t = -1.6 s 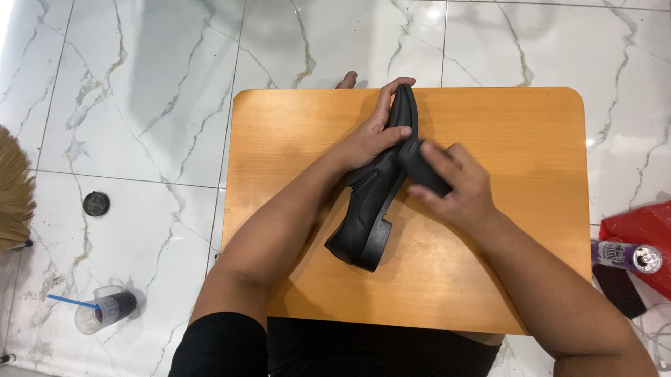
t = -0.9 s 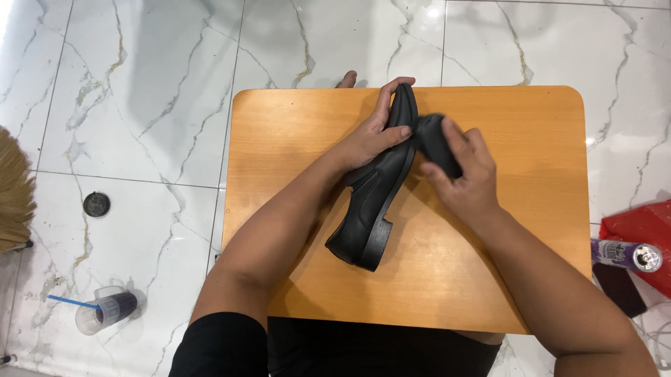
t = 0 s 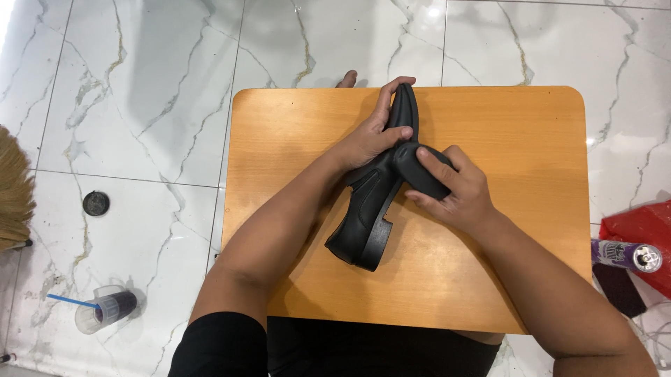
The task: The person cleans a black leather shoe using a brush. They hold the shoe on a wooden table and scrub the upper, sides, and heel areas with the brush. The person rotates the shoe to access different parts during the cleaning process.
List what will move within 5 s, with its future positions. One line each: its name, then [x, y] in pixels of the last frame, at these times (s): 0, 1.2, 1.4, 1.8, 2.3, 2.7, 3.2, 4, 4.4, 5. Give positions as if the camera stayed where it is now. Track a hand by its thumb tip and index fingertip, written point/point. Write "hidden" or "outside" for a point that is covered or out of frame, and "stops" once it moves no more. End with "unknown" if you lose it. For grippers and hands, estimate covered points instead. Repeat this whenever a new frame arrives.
black oval shoe brush: [423, 170] [425, 167] [424, 167] [434, 153] [422, 169] [421, 173] [436, 148] [427, 163] [393, 215] [404, 197]
right hand: [407, 192]/[418, 147] [411, 191]/[419, 147] [408, 185]/[420, 143] [419, 171]/[434, 126] [406, 192]/[416, 147] [407, 195]/[414, 152] [421, 167]/[436, 121] [412, 186]/[421, 139] [386, 232]/[374, 207] [394, 212]/[389, 184]

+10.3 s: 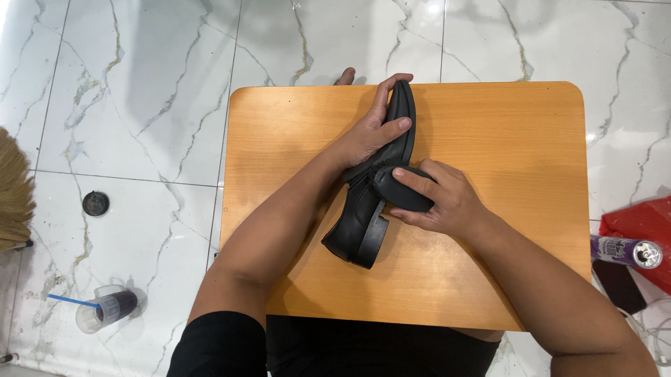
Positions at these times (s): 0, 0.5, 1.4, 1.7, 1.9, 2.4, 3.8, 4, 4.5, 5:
black leather shoe: [365, 191] [366, 190] [368, 189] [368, 189] [367, 189] [368, 189] [382, 188] [387, 187] [392, 187] [397, 192]
black oval shoe brush: [405, 188] [406, 188] [408, 187] [407, 187] [407, 187] [407, 187] [429, 159] [429, 157] [435, 145] [443, 137]
left hand: [406, 116]/[406, 73] [405, 115]/[405, 72] [408, 116]/[407, 72] [409, 118]/[407, 75] [408, 116]/[407, 73] [406, 117]/[405, 74] [425, 132]/[429, 98] [422, 122]/[427, 109] [420, 119]/[425, 113] [415, 124]/[431, 117]
right hand: [393, 208]/[392, 169] [393, 206]/[393, 168] [395, 206]/[396, 167] [394, 205]/[395, 167] [394, 205]/[394, 167] [394, 205]/[395, 167] [416, 182]/[421, 135] [418, 176]/[423, 131] [427, 161]/[435, 116] [441, 153]/[447, 112]

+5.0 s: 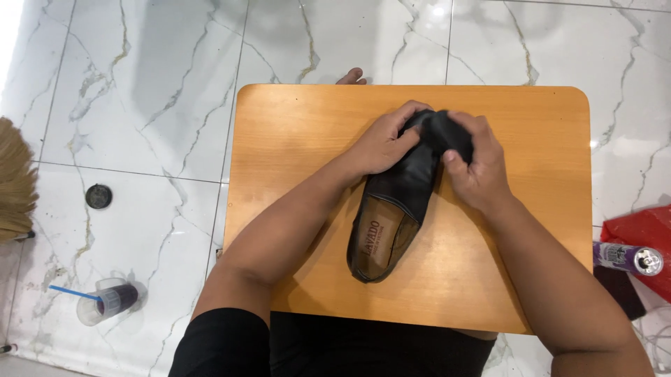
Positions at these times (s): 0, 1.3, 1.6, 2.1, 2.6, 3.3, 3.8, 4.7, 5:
black leather shoe: [398, 191] [389, 183] [388, 181] [390, 183] [387, 181] [387, 185] [397, 192] [391, 200] [394, 197]
black oval shoe brush: [446, 136] [434, 149] [433, 147] [432, 148] [428, 144] [421, 165] [436, 155] [461, 134] [449, 138]
left hand: [417, 123]/[433, 117] [416, 117]/[416, 112] [415, 116]/[415, 113] [413, 118]/[414, 115] [408, 116]/[411, 114] [414, 118]/[416, 112] [395, 115]/[422, 118] [406, 135]/[439, 105] [404, 126]/[435, 97]
right hand: [443, 153]/[449, 111] [419, 161]/[435, 124] [419, 157]/[432, 125] [418, 157]/[433, 125] [416, 154]/[430, 123] [411, 186]/[413, 137] [417, 171]/[438, 121] [475, 139]/[464, 110] [454, 145]/[449, 119]

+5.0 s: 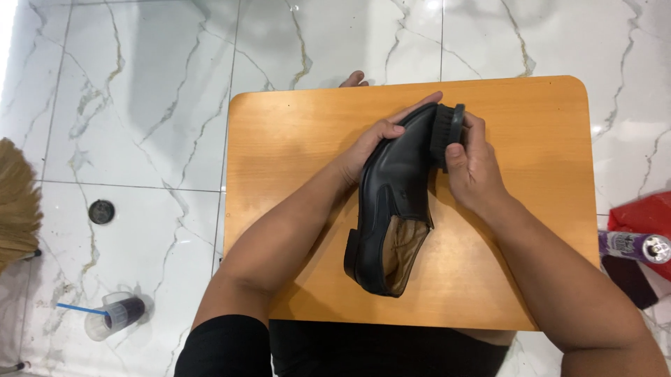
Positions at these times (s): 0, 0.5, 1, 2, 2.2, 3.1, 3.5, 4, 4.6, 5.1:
black leather shoe: [394, 196] [389, 192] [389, 194] [386, 195] [386, 195] [387, 195] [394, 195] [396, 196] [396, 201] [409, 206]
black oval shoe brush: [448, 135] [423, 158] [422, 183] [421, 182] [421, 182] [421, 180] [443, 143] [451, 132] [426, 164] [446, 149]
left hand: [402, 125]/[433, 94] [400, 124]/[423, 93] [402, 130]/[430, 96] [400, 127]/[428, 97] [402, 129]/[430, 98] [404, 128]/[432, 97] [407, 128]/[436, 97] [409, 125]/[438, 99] [408, 124]/[433, 101] [424, 137]/[445, 105]
right hand: [452, 142]/[447, 116] [422, 176]/[426, 139] [419, 205]/[415, 159] [423, 204]/[415, 158] [425, 202]/[416, 158] [425, 200]/[415, 157] [430, 162]/[453, 113] [439, 145]/[458, 99] [412, 183]/[420, 133] [423, 174]/[438, 123]

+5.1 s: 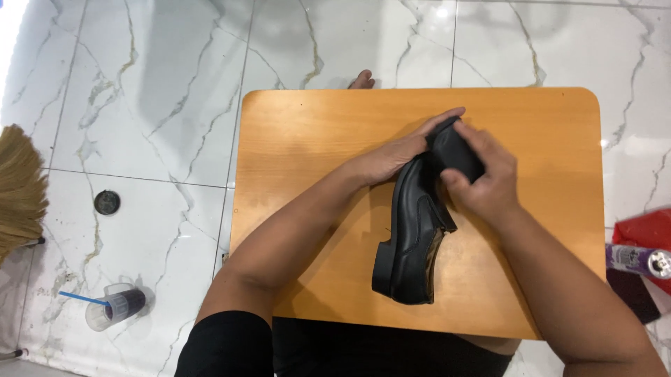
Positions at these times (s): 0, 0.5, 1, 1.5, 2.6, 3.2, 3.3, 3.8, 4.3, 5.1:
black oval shoe brush: [457, 154] [471, 134] [442, 161] [457, 149] [449, 156] [467, 134] [444, 158] [449, 155] [465, 135] [455, 140]
left hand: [434, 142]/[456, 110] [430, 134]/[448, 109] [427, 131]/[450, 107] [431, 134]/[454, 110] [425, 130]/[446, 107] [421, 132]/[440, 108] [421, 131]/[445, 106] [422, 136]/[444, 110] [421, 134]/[442, 110] [416, 131]/[442, 110]
right hand: [432, 179]/[450, 128] [455, 146]/[480, 102] [422, 177]/[439, 128] [433, 164]/[455, 115] [424, 178]/[438, 127] [450, 146]/[472, 101] [424, 177]/[442, 127] [432, 174]/[450, 123] [452, 148]/[472, 102] [443, 156]/[460, 108]

